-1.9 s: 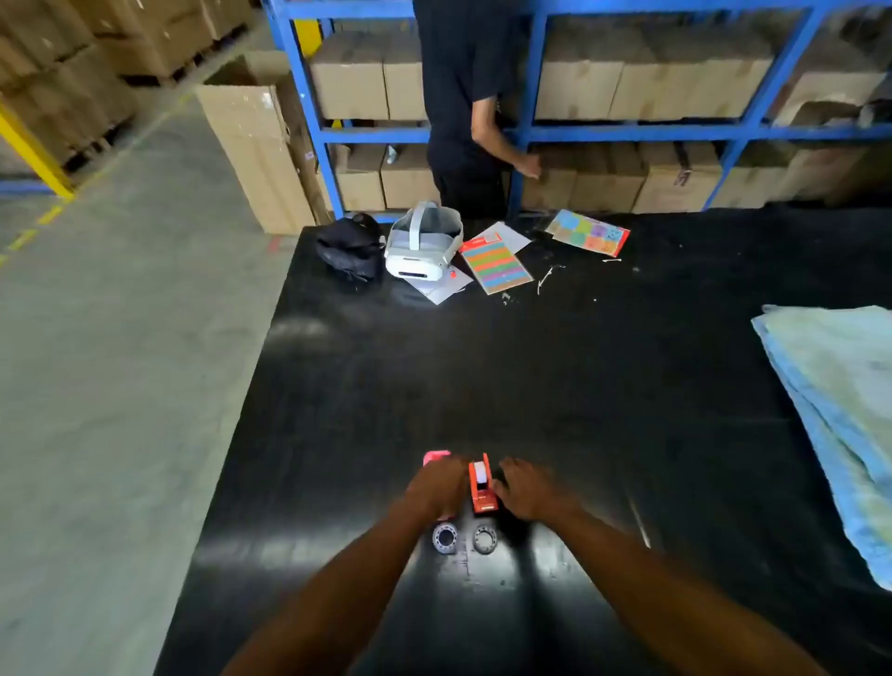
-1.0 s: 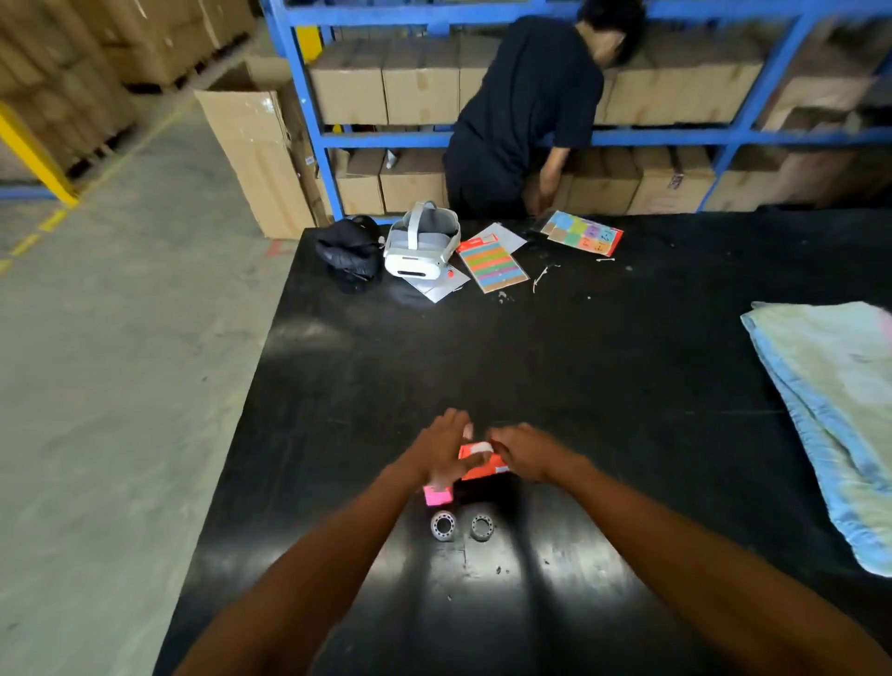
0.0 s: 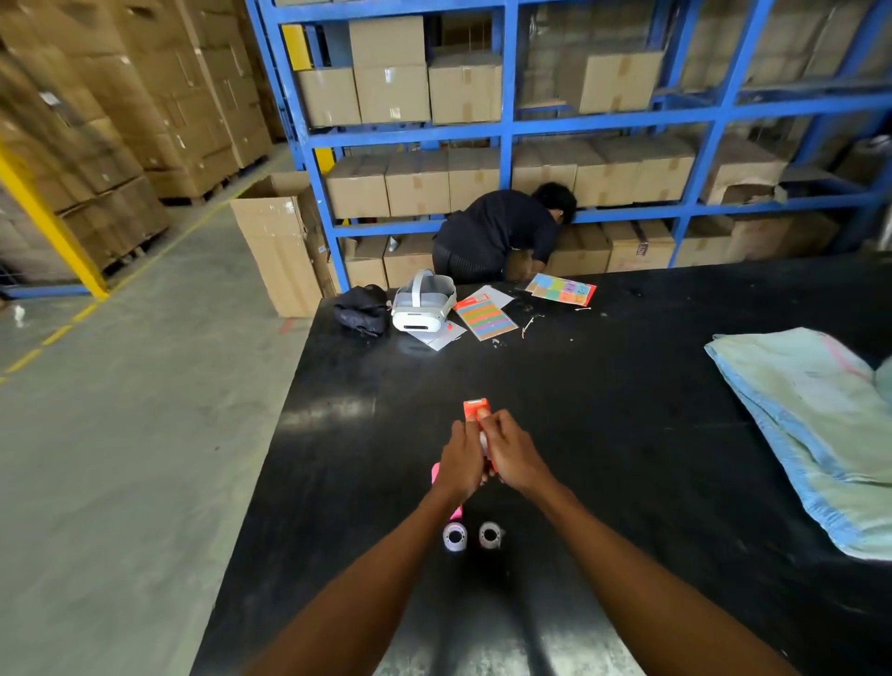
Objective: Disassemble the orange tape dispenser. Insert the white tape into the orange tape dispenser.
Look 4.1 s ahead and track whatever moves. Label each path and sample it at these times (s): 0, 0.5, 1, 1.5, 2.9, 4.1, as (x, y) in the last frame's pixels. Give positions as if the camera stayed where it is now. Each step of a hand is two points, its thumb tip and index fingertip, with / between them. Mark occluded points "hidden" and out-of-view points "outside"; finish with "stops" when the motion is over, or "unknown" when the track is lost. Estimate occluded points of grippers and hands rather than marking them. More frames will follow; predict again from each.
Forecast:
orange tape dispenser body: (477, 422) (469, 433) (465, 431) (464, 438) (479, 453) (458, 460)
orange dispenser side cover: (486, 417) (485, 426) (512, 426) (519, 457) (546, 480) hidden
small clear tape roll: hidden hidden (475, 444) (472, 452) (485, 467) (511, 479)
left hand: (475, 412)/(482, 442) (464, 433)/(475, 450) (461, 422)/(470, 441) (461, 434)/(470, 452) (473, 449)/(484, 461) (452, 439)/(462, 478)
right hand: (482, 409)/(482, 433) (487, 425)/(483, 446) (512, 412)/(513, 438) (521, 434)/(511, 452) (551, 481)/(557, 488) (507, 491)/(513, 480)

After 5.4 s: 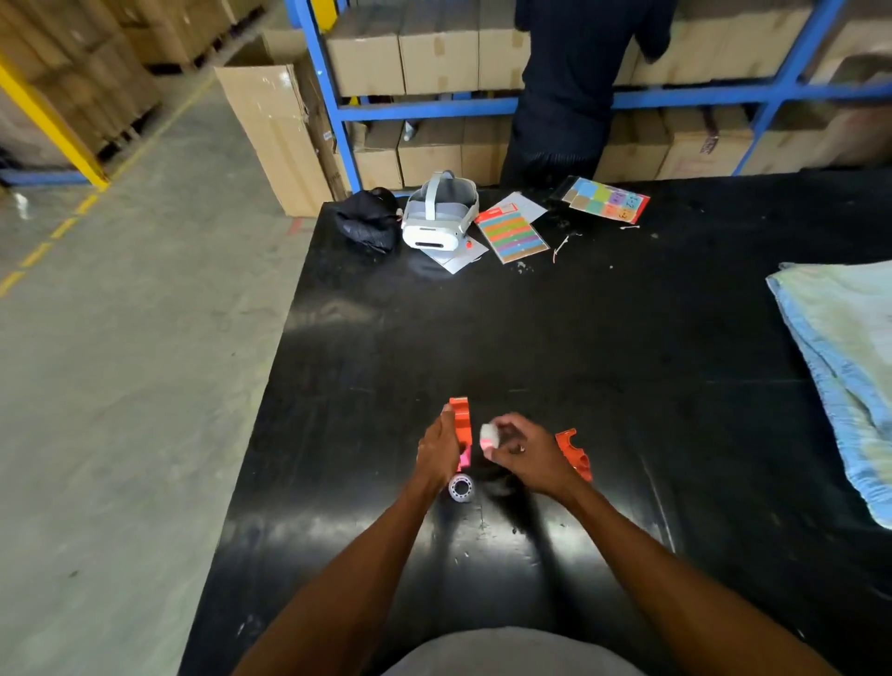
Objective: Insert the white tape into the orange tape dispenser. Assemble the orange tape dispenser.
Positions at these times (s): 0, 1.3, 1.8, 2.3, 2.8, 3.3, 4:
orange tape dispenser body: (460, 424) (469, 427) (476, 427) (482, 429) (478, 430) (485, 432) (475, 426)
orange dispenser side cover: (573, 454) (573, 454) (573, 454) (572, 457) (577, 453) (559, 429) (499, 431)
left hand: (452, 419)/(448, 416) (462, 416)/(483, 433) (483, 410)/(491, 427) (475, 424)/(490, 446) (472, 416)/(482, 444) (479, 423)/(490, 444) (468, 417)/(487, 456)
right hand: (485, 455)/(489, 431) (472, 461)/(474, 429) (476, 466)/(479, 429) (565, 464)/(587, 459) (577, 479)/(583, 468) (565, 449)/(552, 447) (493, 439)/(494, 451)

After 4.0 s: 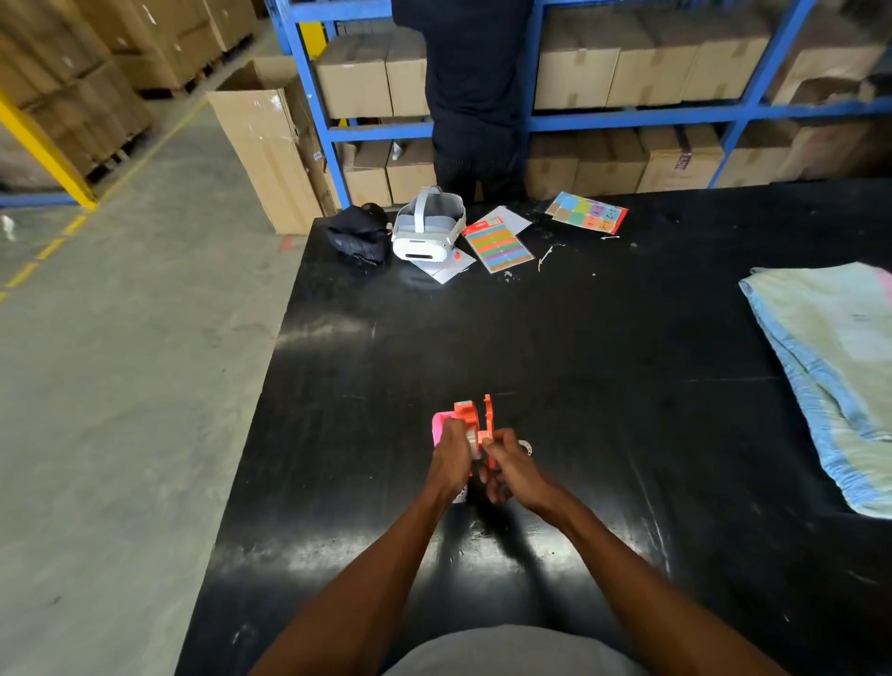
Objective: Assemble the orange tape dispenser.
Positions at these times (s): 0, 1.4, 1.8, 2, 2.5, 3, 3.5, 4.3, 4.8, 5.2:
orange tape dispenser body: (467, 425) (459, 412) (468, 413) (472, 414) (477, 418) (483, 415) (480, 408) (490, 413) stops
orange dispenser side cover: (489, 428) (471, 413) (479, 424) (484, 422) (482, 424) (483, 420) (480, 409) (490, 416) stops
small whitish tape roll: (472, 442) (463, 426) (468, 426) (472, 424) (466, 420) (474, 396) (471, 390) hidden hidden hidden
left hand: (460, 416)/(479, 454) (458, 411)/(465, 434) (465, 416)/(476, 435) (465, 407)/(483, 429) (477, 397)/(493, 418) (480, 403)/(491, 412) (480, 396)/(488, 412) (508, 429)/(503, 392) (504, 431)/(494, 399) (507, 430)/(497, 401)
right hand: (483, 435)/(485, 448) (468, 420)/(475, 386) (480, 418)/(482, 387) (485, 421)/(484, 387) (487, 418)/(487, 372) (502, 414)/(503, 409) (498, 443)/(502, 395) (510, 431)/(508, 398) (510, 432)/(511, 401) (513, 434)/(515, 402)

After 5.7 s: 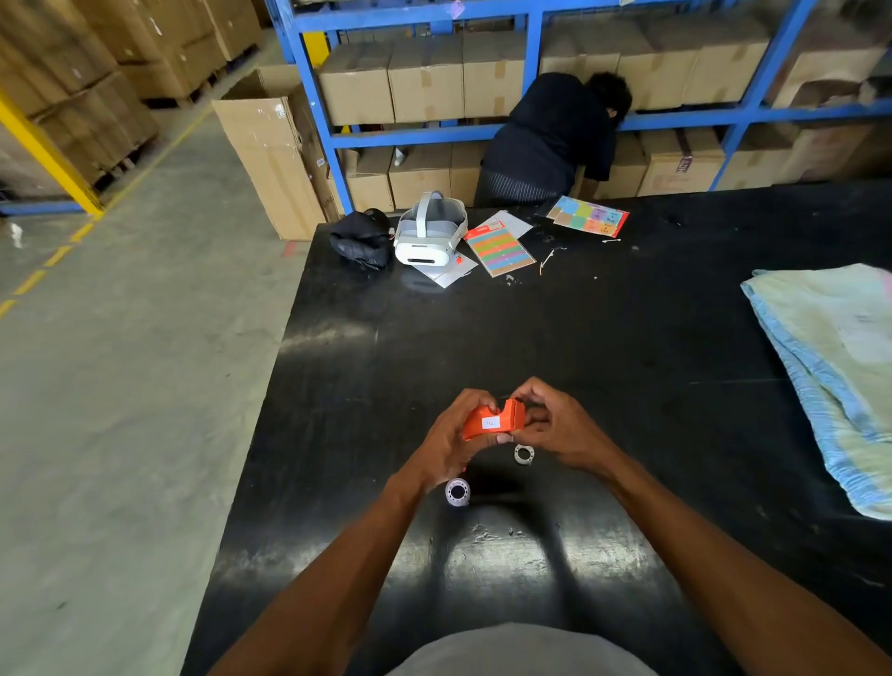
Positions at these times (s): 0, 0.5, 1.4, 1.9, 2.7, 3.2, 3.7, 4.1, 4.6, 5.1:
orange tape dispenser body: (492, 420) (494, 406) (496, 402) (497, 404) (490, 405) (488, 414) (483, 420) (477, 416) (472, 409) (479, 393)
orange dispenser side cover: (492, 422) (494, 410) (507, 397) (508, 400) (501, 402) (499, 411) (493, 408) (488, 406) (482, 403) (491, 390)
small whitish tape roll: hidden hidden (495, 385) (495, 387) (491, 392) (489, 396) (483, 398) (479, 399) (472, 393) (479, 382)
left hand: (507, 434)/(496, 408) (506, 415)/(497, 391) (485, 378)/(507, 416) (493, 389)/(506, 410) (482, 387)/(501, 416) (471, 383)/(506, 404) (476, 390)/(500, 404) (463, 391)/(492, 401) (453, 391)/(478, 400) (460, 379)/(488, 392)
right hand: (507, 439)/(515, 409) (501, 418)/(511, 383) (506, 430)/(510, 419) (504, 431)/(510, 417) (479, 426)/(490, 409) (494, 417)/(494, 394) (487, 405)/(495, 402) (491, 398)/(489, 400) (495, 424)/(492, 424) (489, 433)/(490, 439)

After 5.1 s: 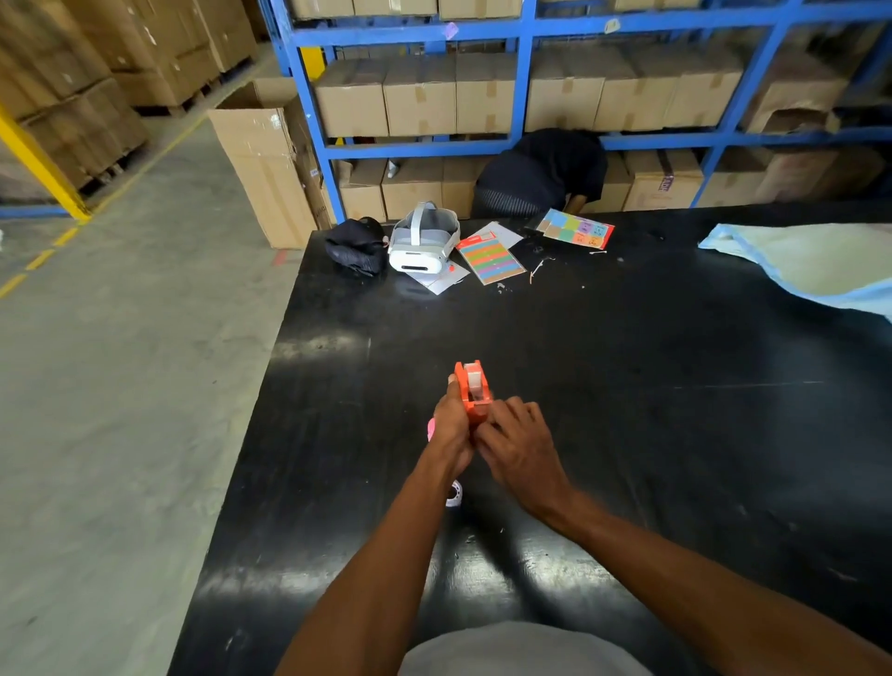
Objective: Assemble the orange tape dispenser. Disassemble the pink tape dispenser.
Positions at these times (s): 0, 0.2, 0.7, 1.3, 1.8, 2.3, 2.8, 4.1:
orange tape dispenser body: (474, 392) (468, 393) (479, 417) (481, 438) (476, 433) (482, 437) (482, 421) (482, 421)
orange dispenser side cover: (485, 389) (479, 390) (490, 414) (489, 437) (484, 430) (490, 434) (489, 422) (489, 422)
pink tape dispenser: (432, 431) (434, 427) (438, 422) (440, 419) (440, 408) (438, 409) (437, 420) (420, 409)
small whitish tape roll: (474, 381) (467, 379) (480, 404) (481, 429) (476, 424) (484, 429) stops
small white tape roll: hidden hidden hidden (443, 434) (443, 439) (443, 439) (443, 437) (430, 420)
left hand: (455, 378)/(483, 390) (451, 380)/(480, 388) (463, 400)/(490, 417) (433, 441)/(440, 433) (442, 443)/(429, 434) (441, 438)/(431, 425) (438, 455)/(435, 436) (419, 426)/(423, 429)
right hand: (483, 428)/(485, 434) (496, 422)/(499, 422) (480, 426)/(490, 415) (484, 450)/(490, 445) (484, 434)/(491, 443) (486, 443)/(495, 446) (501, 441)/(505, 443) (444, 421)/(446, 426)

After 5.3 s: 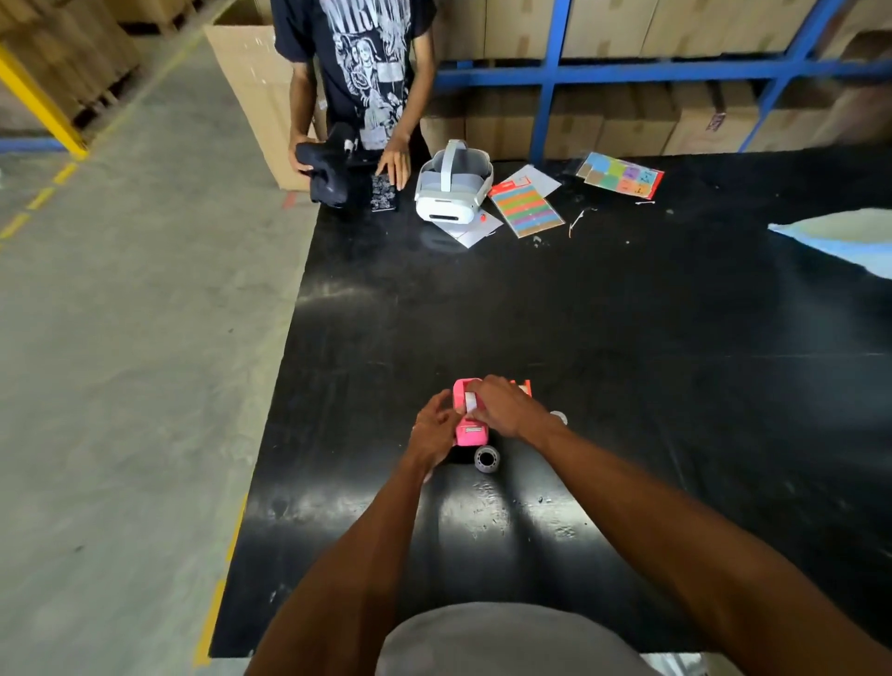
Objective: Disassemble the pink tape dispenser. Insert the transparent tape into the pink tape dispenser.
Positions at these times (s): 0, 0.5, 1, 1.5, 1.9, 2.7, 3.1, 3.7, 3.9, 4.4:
small white tape roll: (471, 401) (468, 395) (469, 395) (471, 392) (474, 396) (472, 399) (482, 409) (517, 463) (514, 464) hidden
left hand: (469, 412)/(458, 397) (478, 437)/(462, 378) (475, 428)/(461, 377) (474, 434)/(457, 377) (476, 444)/(451, 385) (465, 397)/(468, 398) (467, 408)/(469, 412) (468, 434)/(464, 449) (472, 431)/(473, 441) (464, 430)/(466, 437)
right hand: (468, 411)/(467, 395) (469, 401)/(467, 388) (470, 405)/(466, 391) (473, 404)/(466, 385) (477, 404)/(476, 395) (470, 406)/(468, 401) (482, 422)/(485, 407) (513, 471)/(519, 448) (514, 473)/(519, 452) (482, 476)/(499, 442)

